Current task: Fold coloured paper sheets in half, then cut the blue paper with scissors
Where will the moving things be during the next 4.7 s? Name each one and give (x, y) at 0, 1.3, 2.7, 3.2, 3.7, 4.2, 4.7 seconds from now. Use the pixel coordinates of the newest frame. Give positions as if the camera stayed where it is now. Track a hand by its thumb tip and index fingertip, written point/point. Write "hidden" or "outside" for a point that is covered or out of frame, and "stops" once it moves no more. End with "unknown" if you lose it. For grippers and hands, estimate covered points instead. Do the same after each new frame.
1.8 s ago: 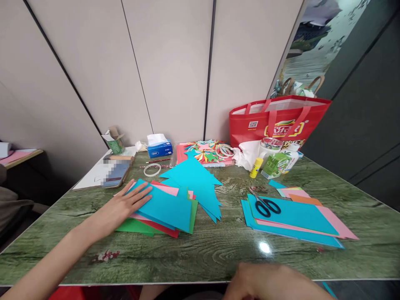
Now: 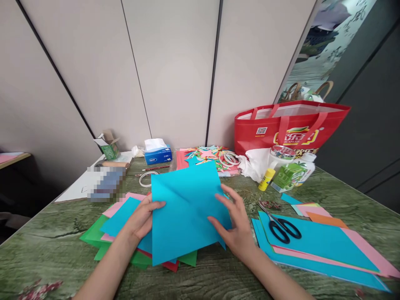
left hand: (168, 202)/(169, 187) (169, 211)/(174, 204) (174, 201)/(164, 176) (171, 198)/(166, 185) (174, 201)/(169, 188) (173, 200)/(169, 192) (173, 201)/(169, 195)
right hand: (214, 215)/(214, 197) (216, 216)/(216, 218) (224, 201)/(228, 187) (223, 202)/(227, 189) stops

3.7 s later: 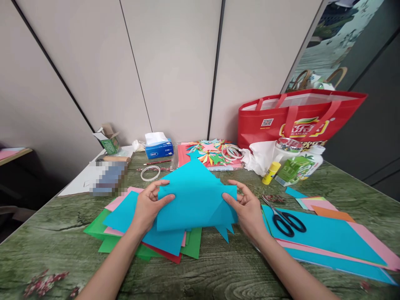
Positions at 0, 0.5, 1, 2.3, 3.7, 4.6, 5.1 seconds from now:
left hand: (176, 195)/(170, 182) (175, 194)/(171, 185) (174, 195)/(170, 189) (171, 194)/(169, 187) (171, 193)/(169, 187) (172, 192)/(167, 187) (172, 199)/(168, 197)
right hand: (226, 195)/(228, 181) (226, 194)/(228, 183) (227, 194)/(227, 184) (228, 194)/(231, 186) (232, 190)/(232, 185) (231, 190)/(231, 183) (223, 198)/(224, 198)

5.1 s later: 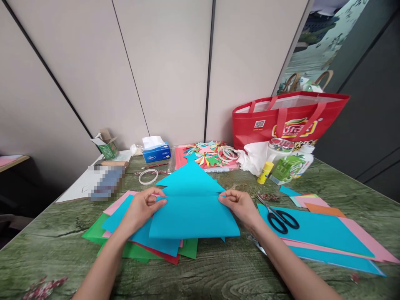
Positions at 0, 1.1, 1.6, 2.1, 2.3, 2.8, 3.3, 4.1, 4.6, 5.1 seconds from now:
blue paper sheet: (194, 215) (194, 233) (195, 240) (192, 248) (191, 249) (197, 247) (200, 245) (194, 246) (193, 244) (180, 244)
left hand: (169, 201)/(166, 199) (169, 223)/(180, 221) (186, 233)/(193, 215) (190, 251)/(193, 213) (190, 256)/(193, 212) (188, 264)/(192, 211) (189, 260)/(193, 212) (161, 277)/(184, 233) (164, 248)/(177, 236) unknown
right hand: (218, 199)/(220, 199) (214, 212)/(210, 212) (204, 225)/(200, 224) (200, 247)/(197, 244) (200, 253)/(201, 253) (218, 252)/(221, 253) (232, 252)/(233, 254) (242, 251)/(244, 254) (238, 253)/(246, 259) (220, 206)/(217, 202)

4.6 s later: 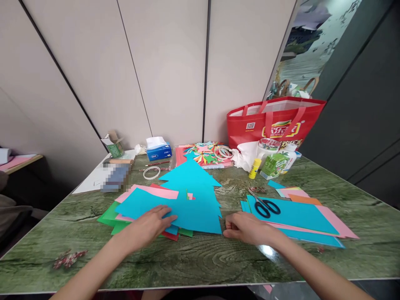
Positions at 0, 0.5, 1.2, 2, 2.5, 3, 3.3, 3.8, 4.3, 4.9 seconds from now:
blue paper sheet: (188, 214) (178, 214) (163, 213) stops
blue paper sheet: hidden (199, 185) (198, 185) (181, 183) (171, 179) (192, 177) (179, 193) (188, 192) (186, 180) (193, 175)
right hand: (226, 232)/(233, 236) (213, 196)/(212, 193) (205, 192)/(202, 187) (198, 201)/(197, 196) (192, 209)/(196, 205) (210, 187)/(207, 187) (208, 192)/(201, 186) (210, 183)/(216, 193) (208, 195)/(206, 180) (213, 183)/(214, 180)

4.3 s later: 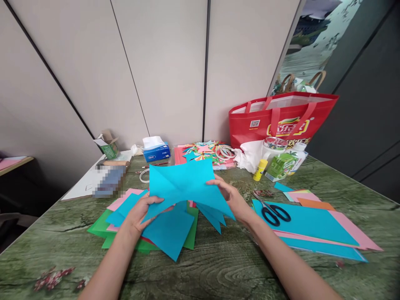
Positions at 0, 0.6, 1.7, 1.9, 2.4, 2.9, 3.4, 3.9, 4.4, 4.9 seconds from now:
blue paper sheet: (186, 185) (194, 181) (191, 197) stops
left hand: (165, 198)/(167, 188) (154, 191)/(169, 176) (171, 193)/(169, 195) (172, 193)/(161, 172) (166, 190)/(162, 179) stops
right hand: (211, 203)/(209, 186) (216, 188)/(217, 185) (219, 187)/(221, 180) (219, 188)/(224, 178) (217, 187)/(220, 180) (218, 186)/(220, 179) (218, 187)/(220, 179) (218, 187)/(220, 179) (219, 185)/(220, 178) (221, 184)/(222, 176)

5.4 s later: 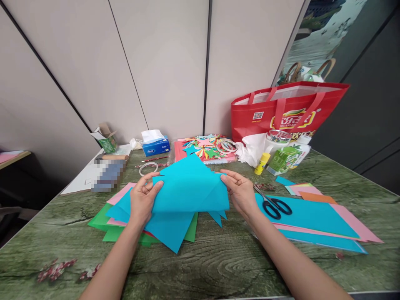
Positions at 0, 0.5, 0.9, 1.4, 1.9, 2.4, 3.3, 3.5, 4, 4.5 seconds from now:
blue paper sheet: (190, 193) (190, 193) (191, 193) (191, 193) (194, 199) (194, 222) (193, 223) (194, 222) (194, 223) (190, 228)
left hand: (164, 183)/(160, 175) (164, 183)/(160, 175) (165, 184)/(162, 179) (166, 185)/(163, 179) (168, 188)/(162, 192) (168, 207)/(158, 214) (164, 213)/(169, 212) (170, 212)/(174, 215) (183, 219)/(194, 211) (190, 244)/(196, 216)
right hand: (223, 177)/(222, 172) (222, 177)/(222, 173) (222, 177)/(221, 173) (222, 177)/(222, 172) (221, 180)/(221, 177) (219, 202)/(220, 201) (219, 204)/(214, 206) (217, 206)/(213, 207) (210, 218)/(204, 210) (196, 247)/(196, 246)

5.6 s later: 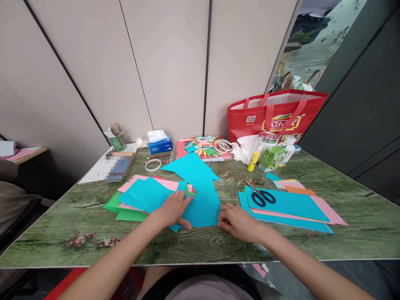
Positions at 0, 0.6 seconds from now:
left hand: (193, 231)/(194, 198) (169, 233)/(181, 201)

